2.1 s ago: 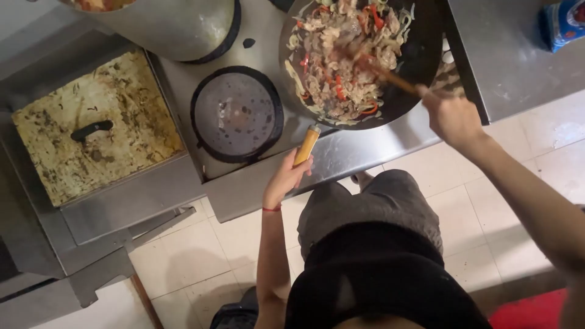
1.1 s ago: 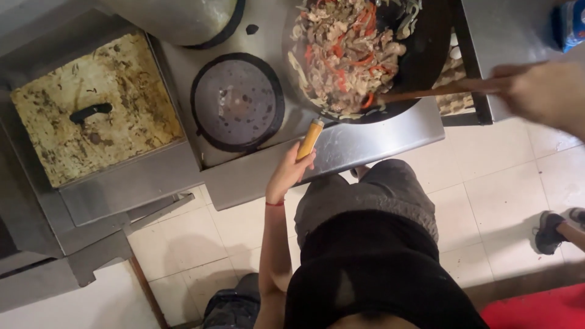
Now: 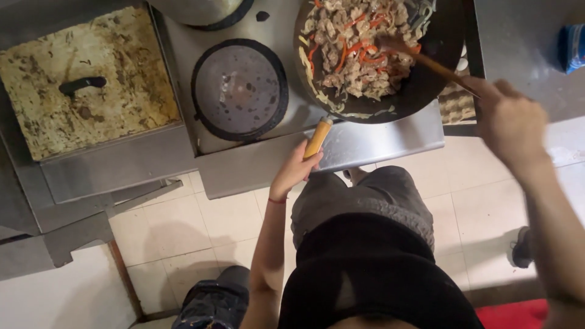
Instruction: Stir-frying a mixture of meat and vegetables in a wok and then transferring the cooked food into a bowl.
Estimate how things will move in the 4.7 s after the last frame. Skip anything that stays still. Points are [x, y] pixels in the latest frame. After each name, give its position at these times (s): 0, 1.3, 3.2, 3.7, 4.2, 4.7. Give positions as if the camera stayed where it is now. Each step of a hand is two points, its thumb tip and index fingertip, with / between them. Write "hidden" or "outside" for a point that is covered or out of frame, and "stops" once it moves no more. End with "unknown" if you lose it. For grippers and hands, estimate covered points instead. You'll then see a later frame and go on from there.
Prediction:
black wok with wooden handle: [378, 48] [378, 46] [283, 135] [342, 80] [365, 71] [357, 66]
long wooden spoon: [435, 67] [413, 89] [304, 164] [353, 106] [402, 82] [474, 99]
left hand: [322, 154]/[322, 151] [332, 151]/[329, 150] [309, 245]/[292, 222] [322, 186]/[320, 172] [321, 155]/[321, 145] [308, 153]/[298, 140]
right hand: [479, 87]/[465, 76] [460, 120]/[442, 107] [347, 40]/[350, 45] [388, 156]/[393, 133] [431, 107]/[423, 103] [503, 101]/[491, 95]

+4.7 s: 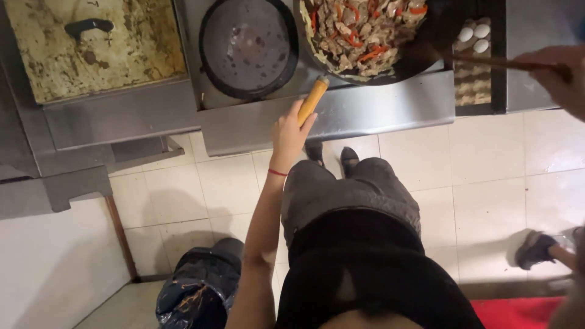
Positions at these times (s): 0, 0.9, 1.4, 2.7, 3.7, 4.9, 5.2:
black wok with wooden handle: [377, 22] [380, 11] [381, 13] [378, 3] [377, 1] outside outside
long wooden spoon: [498, 62] [401, 22] [369, 50] [379, 2] outside [368, 2] [371, 14]
left hand: [315, 115]/[305, 101] [323, 117]/[312, 104] [329, 121]/[317, 107] [330, 120]/[332, 101] [306, 121]/[305, 107] outside outside
right hand: [530, 66]/[518, 60] [416, 67]/[411, 41] [394, 84]/[383, 62] [412, 7]/[411, 9] outside [411, 5]/[398, 0] [405, 29]/[397, 16]

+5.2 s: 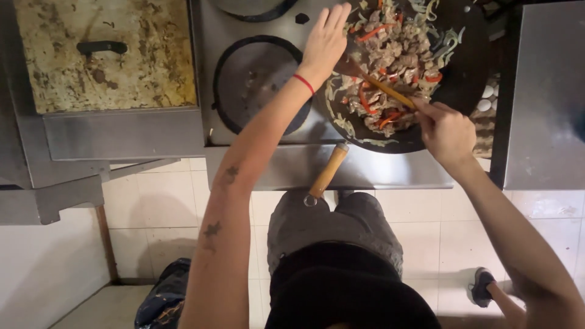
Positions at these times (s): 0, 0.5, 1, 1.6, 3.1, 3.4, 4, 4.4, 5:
long wooden spoon: [388, 90] [396, 81] [391, 98] [400, 71] [372, 72] [371, 66] [357, 79] [359, 74] [410, 67]
left hand: [334, 32]/[334, 39] [304, 79]/[304, 76] [337, 168]/[334, 162] [338, 174]/[333, 161] [340, 176]/[335, 164] [341, 175]/[337, 166] [343, 172]/[341, 166] [332, 177]/[333, 171] [338, 174]/[333, 163]
right hand: [420, 113]/[414, 99] [435, 107]/[430, 92] [418, 119]/[414, 105] [427, 88]/[425, 75] [382, 120]/[387, 91] [368, 106]/[374, 91] [351, 112]/[355, 103] [346, 106]/[362, 79] [427, 110]/[422, 84]

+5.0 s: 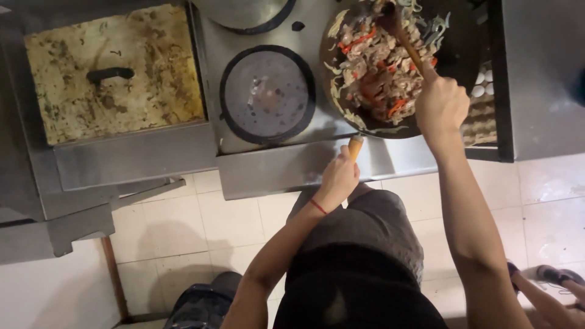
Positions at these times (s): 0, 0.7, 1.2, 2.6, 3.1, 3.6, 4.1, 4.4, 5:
long wooden spoon: [411, 50] [406, 57] [392, 64] hidden hidden [517, 108] [429, 111] [424, 88] [411, 119]
left hand: [354, 165]/[348, 155] [360, 164]/[347, 150] [333, 75]/[338, 65] [308, 137]/[311, 124] [333, 149]/[332, 137] [364, 162]/[368, 160] stops
right hand: [434, 88]/[425, 64] [430, 75]/[426, 63] [421, 81]/[414, 69] unknown

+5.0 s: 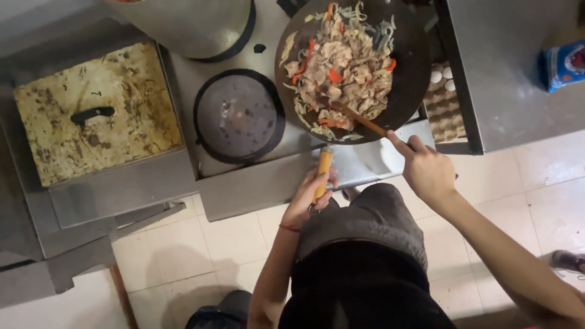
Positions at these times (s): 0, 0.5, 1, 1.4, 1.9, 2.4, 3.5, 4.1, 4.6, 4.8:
long wooden spoon: [370, 125] [367, 123] [361, 117] [392, 80] [400, 107] [423, 104] [508, 86] [514, 68] [370, 53] [366, 78]
right hand: [414, 159]/[392, 136] [410, 155]/[388, 132] [391, 140]/[369, 121] [424, 120]/[406, 94] [441, 141]/[417, 117] [446, 143]/[447, 125] [563, 61]/outside [520, 116]/[526, 110] [397, 72]/[385, 64] [407, 95]/[386, 85]

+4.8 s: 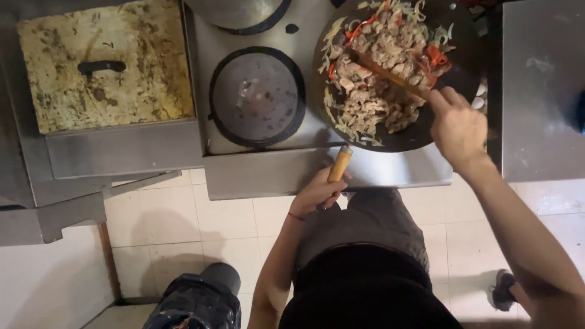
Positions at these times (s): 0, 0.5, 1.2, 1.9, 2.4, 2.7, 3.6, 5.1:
black wok with wooden handle: [399, 69] [400, 71] [399, 69] [399, 69] [400, 71] [401, 71] [402, 69] outside
long wooden spoon: [402, 82] [414, 69] [433, 128] [503, 102] [467, 142] [487, 152] [439, 151] outside
left hand: [346, 184]/[348, 179] [342, 187]/[348, 182] [256, 83]/[237, 60] [331, 146]/[340, 153] [350, 160]/[356, 165] [348, 160]/[357, 165] [348, 158]/[355, 166] outside
right hand: [444, 110]/[425, 95] [445, 111]/[431, 74] [468, 163]/[458, 144] [542, 127]/[521, 115] [504, 164]/[483, 145] [523, 154]/[491, 154] [459, 188]/[459, 174] outside

